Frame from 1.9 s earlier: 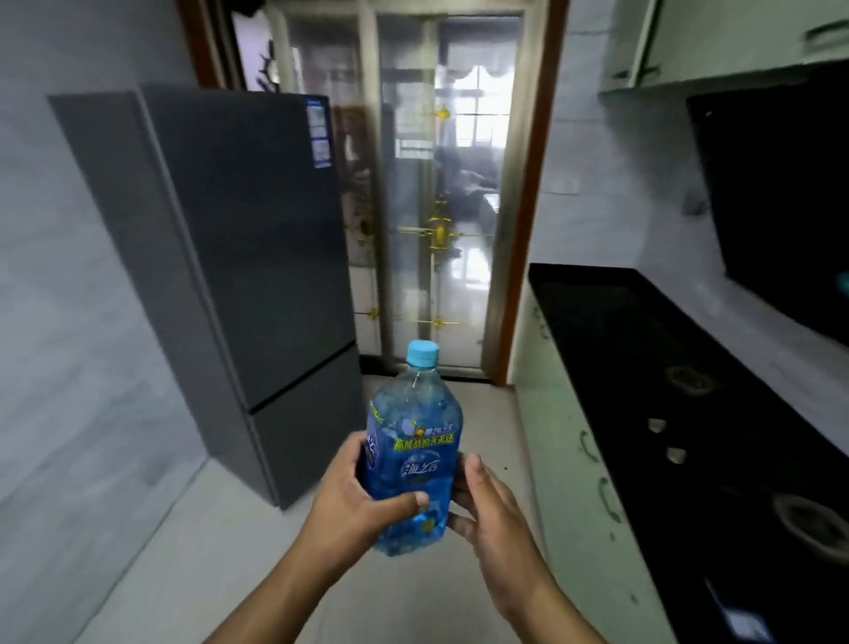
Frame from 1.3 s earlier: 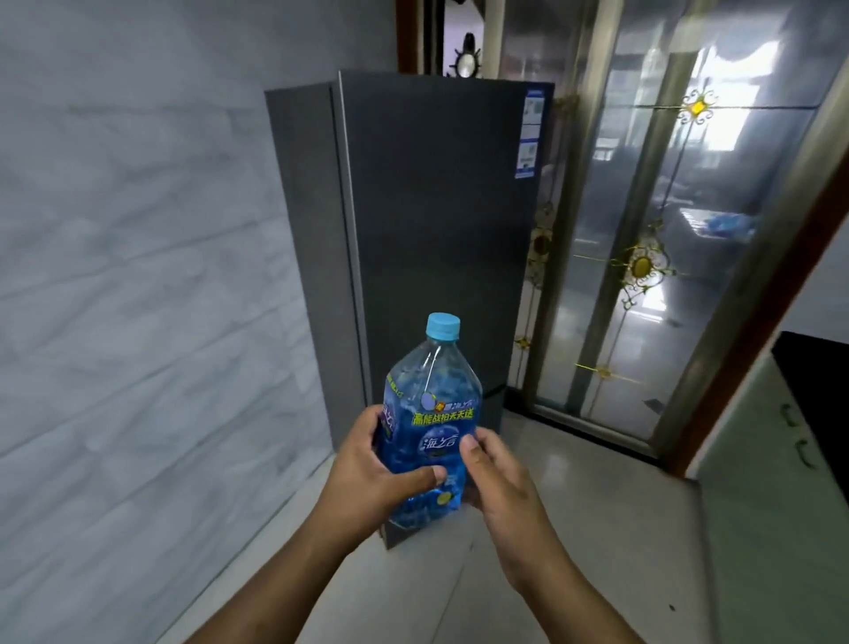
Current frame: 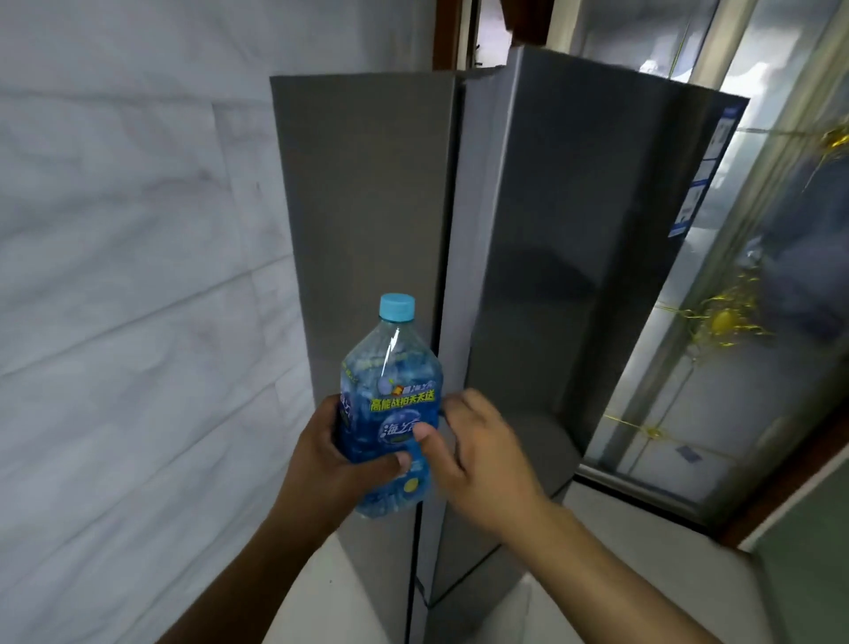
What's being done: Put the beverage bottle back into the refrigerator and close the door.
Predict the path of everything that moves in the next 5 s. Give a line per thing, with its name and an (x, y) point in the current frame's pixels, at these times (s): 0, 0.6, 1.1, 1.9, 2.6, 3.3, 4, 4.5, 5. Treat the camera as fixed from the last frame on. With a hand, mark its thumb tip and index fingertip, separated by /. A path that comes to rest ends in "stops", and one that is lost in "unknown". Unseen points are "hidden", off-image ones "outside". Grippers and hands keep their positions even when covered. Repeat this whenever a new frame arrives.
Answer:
blue beverage bottle: (390, 412) (378, 393) (504, 464) (810, 420) (653, 322) (537, 266) (526, 259) (532, 263) (532, 263)
dark gray upper refrigerator door: (577, 312) (571, 320) (628, 381) (843, 427) (845, 392) (809, 346) (837, 339) (809, 338) outside
left hand: (409, 464)/(379, 410) (400, 431)/(370, 391) (523, 520)/(477, 455) (822, 472)/(768, 417) (655, 358)/(635, 329) (548, 284)/(515, 274) (533, 288)/(507, 270) (589, 290)/(572, 270) outside
right hand: (418, 425)/(424, 421) (400, 401)/(450, 386) (526, 482)/(578, 467) outside (825, 285)/outside (742, 262)/(772, 262) (759, 248)/(786, 256) (746, 264)/(773, 265) outside

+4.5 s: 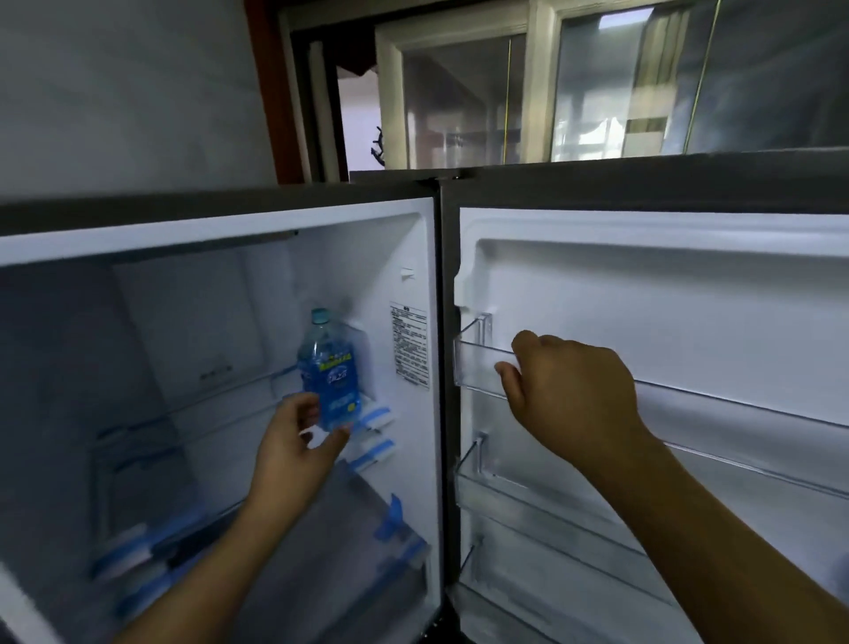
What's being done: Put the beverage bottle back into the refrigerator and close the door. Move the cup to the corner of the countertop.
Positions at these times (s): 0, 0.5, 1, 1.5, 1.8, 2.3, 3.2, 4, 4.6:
dark gray upper refrigerator door: (637, 465) (716, 625) outside hidden hidden outside outside hidden hidden
left hand: (345, 428)/(323, 402) (648, 493)/(618, 412) outside/(466, 549) unknown
right hand: (515, 380)/(542, 383) (670, 486)/(659, 470) unknown

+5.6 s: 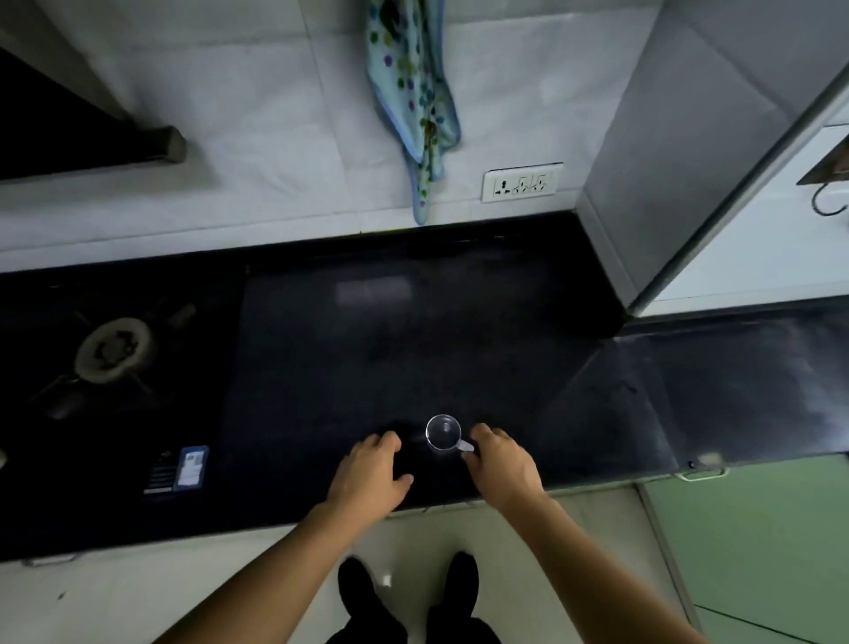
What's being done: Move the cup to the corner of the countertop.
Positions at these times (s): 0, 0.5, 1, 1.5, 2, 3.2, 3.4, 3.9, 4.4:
small clear cup with handle: (443, 433) (443, 433) (408, 439) (233, 491) outside outside outside outside outside
left hand: (413, 472)/(400, 444) (436, 469)/(420, 432) (398, 465)/(396, 442) (222, 528)/(223, 502) outside outside outside outside outside
right hand: (465, 446)/(475, 443) (463, 447)/(467, 459) (428, 452)/(428, 467) (253, 508)/(246, 524) outside outside outside outside outside

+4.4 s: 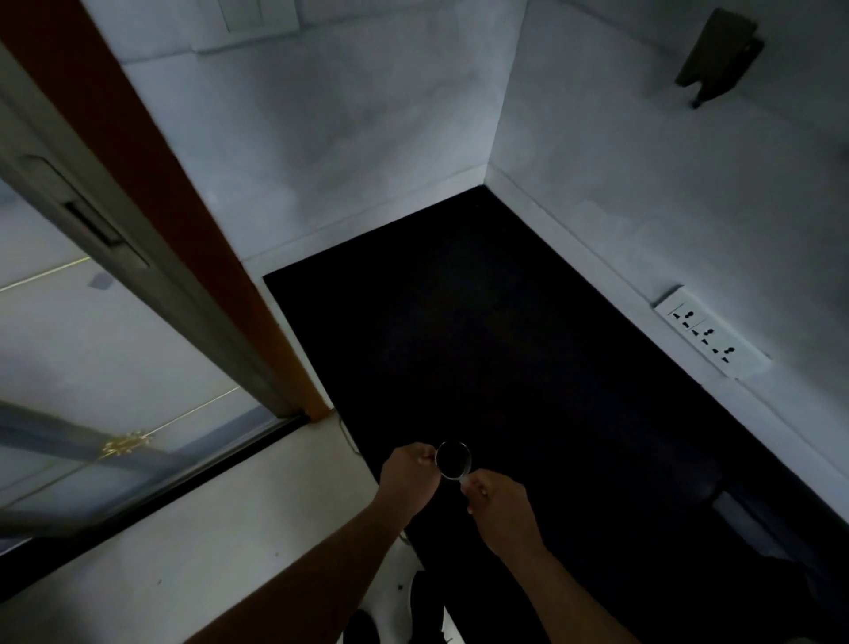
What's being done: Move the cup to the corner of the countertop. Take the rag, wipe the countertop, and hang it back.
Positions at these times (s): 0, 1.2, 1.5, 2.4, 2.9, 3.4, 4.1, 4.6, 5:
left hand: (433, 466)/(437, 478) outside outside unknown
right hand: (472, 486)/(474, 511) outside outside unknown

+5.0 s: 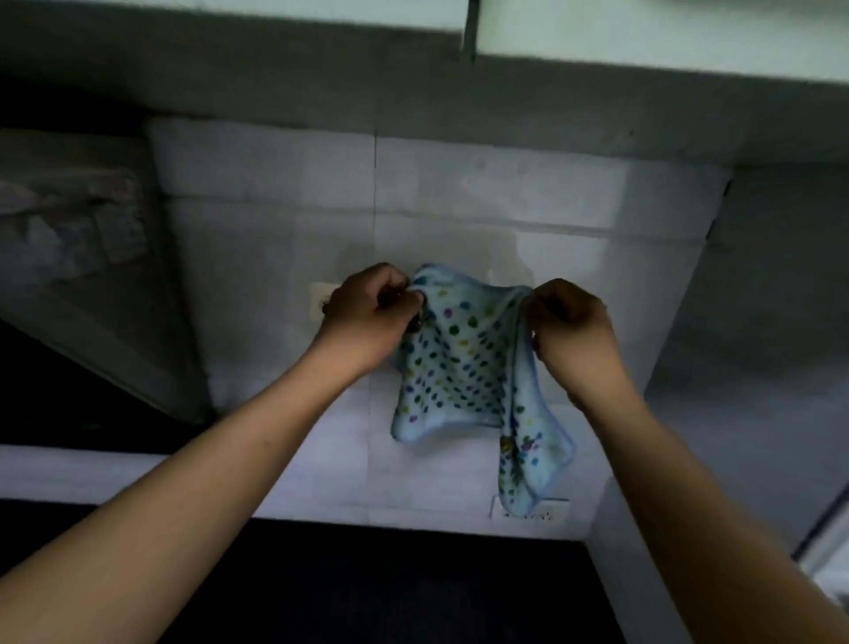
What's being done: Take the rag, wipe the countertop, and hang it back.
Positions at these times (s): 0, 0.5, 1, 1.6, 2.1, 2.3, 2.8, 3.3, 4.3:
light blue polka-dot rag: (475, 372) outside outside outside outside outside outside outside outside
left hand: (416, 291)/(407, 301) outside outside outside outside outside outside outside outside
right hand: (534, 303)/(532, 319) outside outside outside outside outside outside outside outside

